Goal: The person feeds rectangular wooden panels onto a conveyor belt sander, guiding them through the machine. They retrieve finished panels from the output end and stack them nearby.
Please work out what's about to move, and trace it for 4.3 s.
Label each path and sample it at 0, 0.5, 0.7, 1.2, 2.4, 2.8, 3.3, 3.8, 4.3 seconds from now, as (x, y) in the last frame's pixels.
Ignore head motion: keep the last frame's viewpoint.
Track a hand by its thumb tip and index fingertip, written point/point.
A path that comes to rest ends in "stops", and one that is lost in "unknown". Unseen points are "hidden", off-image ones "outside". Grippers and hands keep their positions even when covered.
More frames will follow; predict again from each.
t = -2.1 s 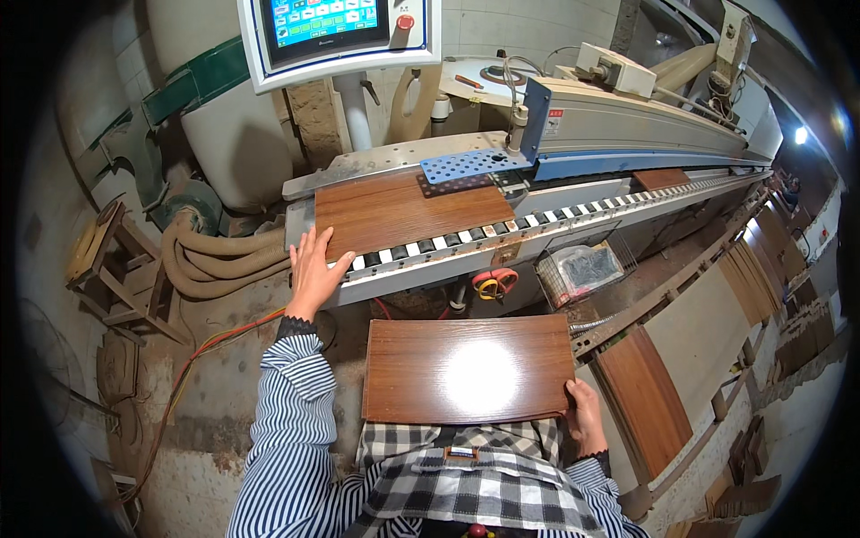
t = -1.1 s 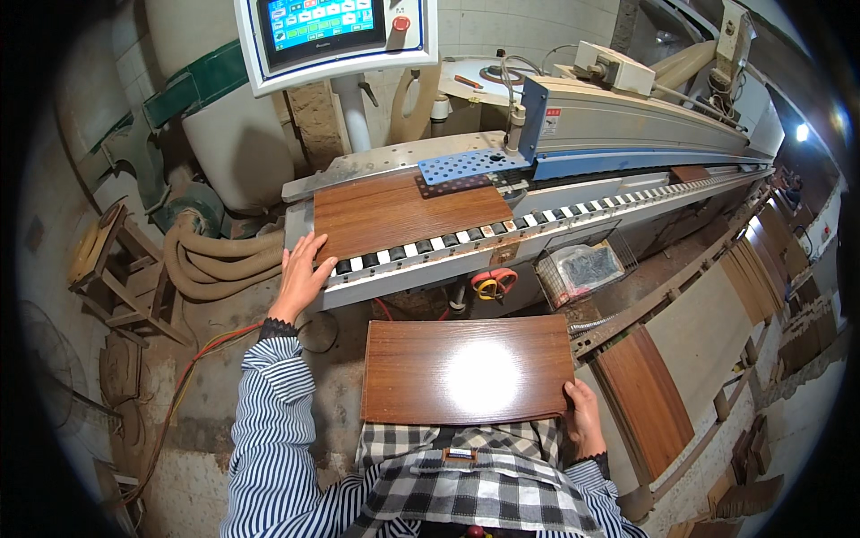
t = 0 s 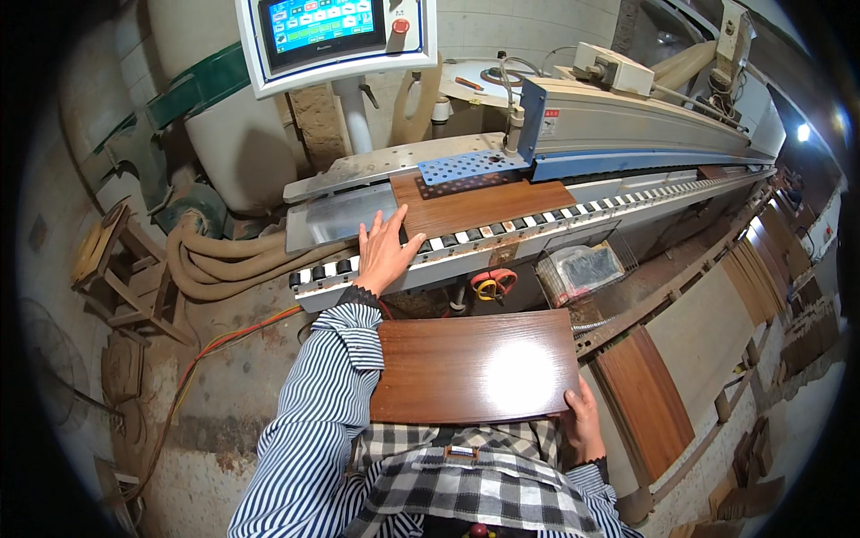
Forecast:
brown wood-grain panel: (484, 202) (644, 169) stops
brown wood-grain panel: (473, 366) (458, 300) (419, 277) (383, 217) (385, 212) (388, 213) (395, 215) (407, 214) (452, 207)
brown wood-grain panel: hidden (446, 383) (446, 383) (446, 383) (454, 372) (452, 370) (459, 370) (464, 370) (466, 370)
left hand: (420, 238)/(403, 209) (360, 312)/(352, 270) (354, 322)/(345, 285) (352, 258)/(335, 237) (345, 260)/(321, 231) (342, 261)/(320, 232) (331, 263)/(317, 236) (331, 263)/(317, 236) (384, 249)/(368, 218)
right hand: (567, 390)/(567, 370) (576, 346)/(571, 322) (538, 302)/(527, 285) (575, 375)/(580, 361) (565, 385)/(566, 392) (567, 383)/(560, 380) (564, 386)/(558, 384) stops

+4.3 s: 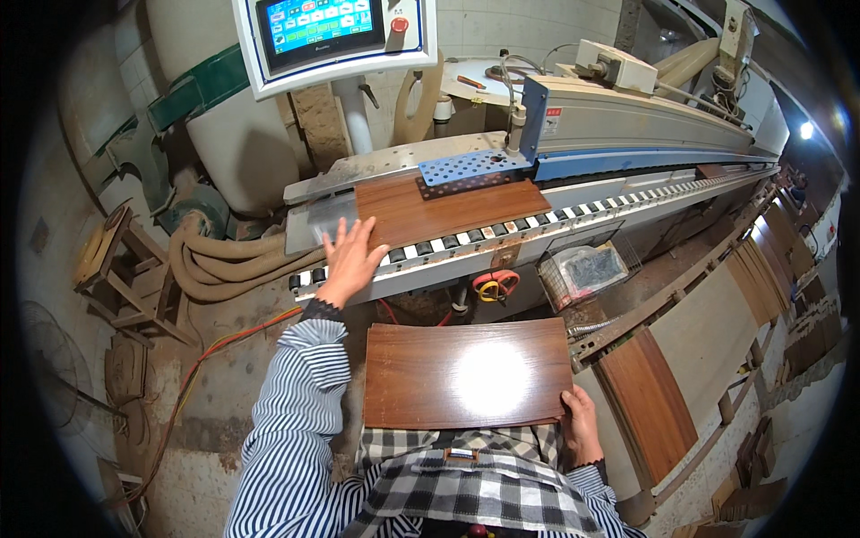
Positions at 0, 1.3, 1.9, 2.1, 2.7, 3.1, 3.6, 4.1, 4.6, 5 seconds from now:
brown wood-grain panel: (451, 208) (609, 177) stops
brown wood-grain panel: (466, 374) (391, 235) (393, 216) (391, 216) (392, 217) (393, 218) (399, 216) (407, 216) (449, 207) (494, 202)
left hand: (386, 249)/(370, 219) (350, 276)/(334, 249) (354, 258)/(326, 229) (354, 259)/(326, 231) unknown
right hand: (565, 392)/(560, 384) (561, 343)/(563, 326) (562, 388)/(566, 393) (564, 388)/(568, 398) (571, 385)/(564, 385) (567, 387)/(560, 387) (567, 387)/(560, 385) (566, 388)/(559, 386) (565, 390)/(558, 385) (573, 395)/(566, 379)

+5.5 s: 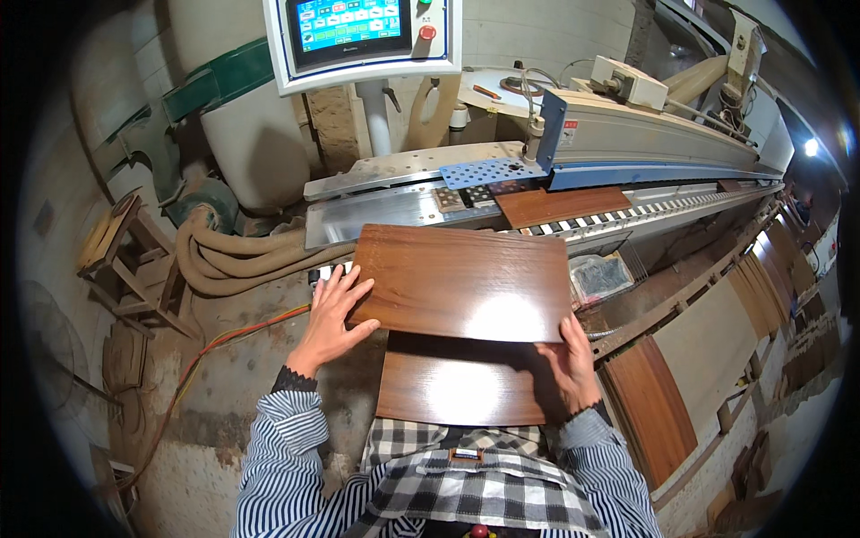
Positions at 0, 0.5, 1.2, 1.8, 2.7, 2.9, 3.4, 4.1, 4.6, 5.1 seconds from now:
brown wood-grain panel: (461, 282) (417, 225) (422, 213) (428, 209) (445, 208) (449, 208) (474, 204) (718, 182) stops
brown wood-grain panel: (468, 382) (468, 382) (481, 380) (481, 377) (481, 377) (482, 378) (482, 377) (490, 373) (444, 273) (421, 219)
left hand: (373, 320)/(367, 281) (361, 270)/(340, 245) (366, 259)/(338, 230) (361, 259)/(338, 231) unknown
right hand: (565, 320)/(556, 304) (580, 362)/(577, 354) (571, 395)/(573, 399) (576, 394)/(568, 395) (574, 395)/(567, 393) (574, 395)/(566, 392) (573, 395)/(564, 393) (589, 401)/(579, 390) (554, 298)/(540, 287) (574, 383)/(582, 373)

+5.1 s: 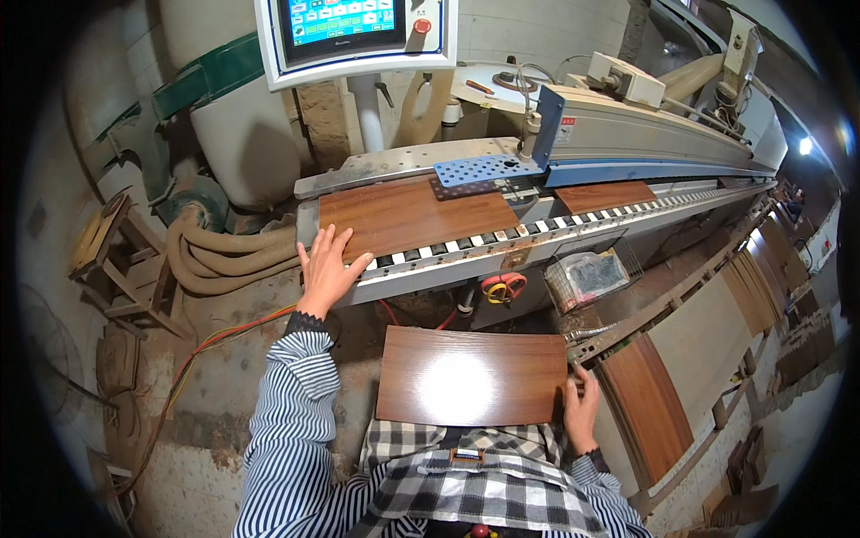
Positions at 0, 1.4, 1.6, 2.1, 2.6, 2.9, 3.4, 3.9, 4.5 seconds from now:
brown wood-grain panel: (417, 217) (430, 215) (432, 216) (436, 213) (445, 212) (464, 209) (683, 187) stops
brown wood-grain panel: (472, 377) (479, 377) (479, 377) (479, 377) (481, 378) (480, 378) (483, 377) (465, 287) (417, 216)
left hand: (368, 259)/(347, 233) (357, 258)/(335, 227) (352, 258)/(333, 230) (351, 258)/(332, 230) (355, 258)/(337, 227) (385, 251)/(361, 216) (423, 239)/(404, 205) (377, 334)/(370, 287) (367, 258)/(348, 236)
right hand: (571, 382)/(578, 371) (570, 393)/(561, 393) (568, 394)/(561, 393) (568, 394)/(561, 394) (567, 395)/(560, 393) (567, 395)/(559, 393) (574, 401)/(564, 385) (569, 329)/(559, 310) (571, 387)/(574, 381)

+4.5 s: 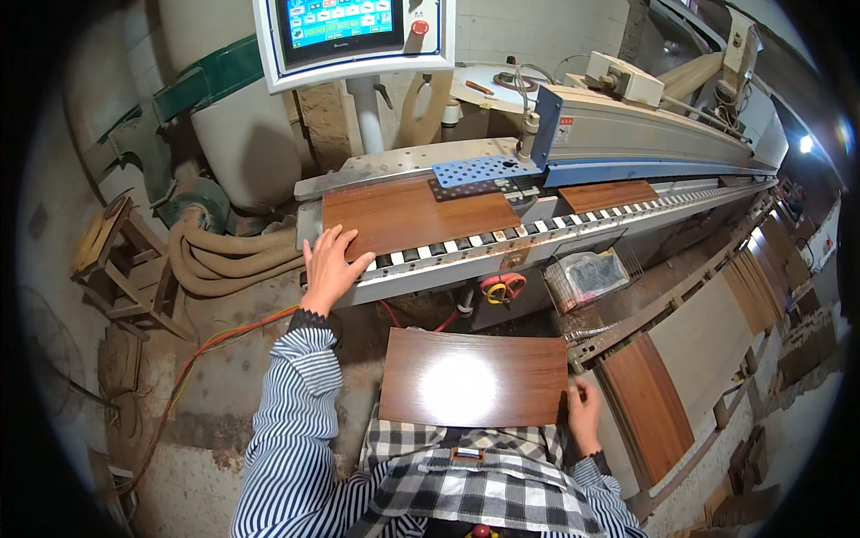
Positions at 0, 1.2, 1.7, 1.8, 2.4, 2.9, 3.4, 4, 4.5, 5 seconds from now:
brown wood-grain panel: (419, 217) (433, 215) (437, 213) (438, 213) (444, 212) (452, 212) (497, 206) (612, 201) stops
brown wood-grain panel: (473, 379) (475, 378) (475, 378) (475, 378) (476, 378) (476, 377) (480, 375) (488, 315) (425, 242) (423, 214)
right hand: (572, 388)/(575, 381) (569, 392)/(560, 393) (567, 393)/(558, 393) (565, 393)/(557, 393) (565, 394)/(558, 392) (564, 393)/(556, 392) (564, 399)/(560, 385) (592, 367)/(585, 346) (540, 304)/(533, 292) (549, 366)/(555, 364)

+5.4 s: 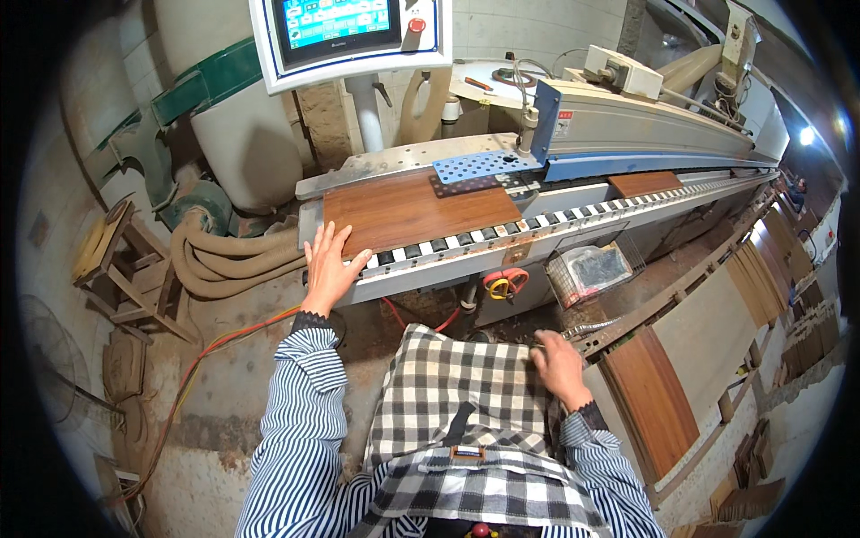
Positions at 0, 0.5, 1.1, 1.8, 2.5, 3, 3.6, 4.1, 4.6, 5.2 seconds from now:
brown wood-grain panel: (421, 211) (422, 212) (423, 212) (424, 213) (468, 206) (510, 193) (510, 193) (510, 193) hidden hidden
left hand: (367, 254)/(345, 229) (364, 254)/(336, 228) (359, 255)/(335, 228) (347, 258)/(330, 232) (396, 245)/(377, 220) (354, 248)/(344, 237) (341, 296)/(333, 285) (335, 306)/(337, 283) (250, 266)/(259, 267) (259, 202)/(269, 208)
right hand: (535, 354)/(541, 334) (515, 401)/(523, 377) (515, 402)/(523, 378) unknown

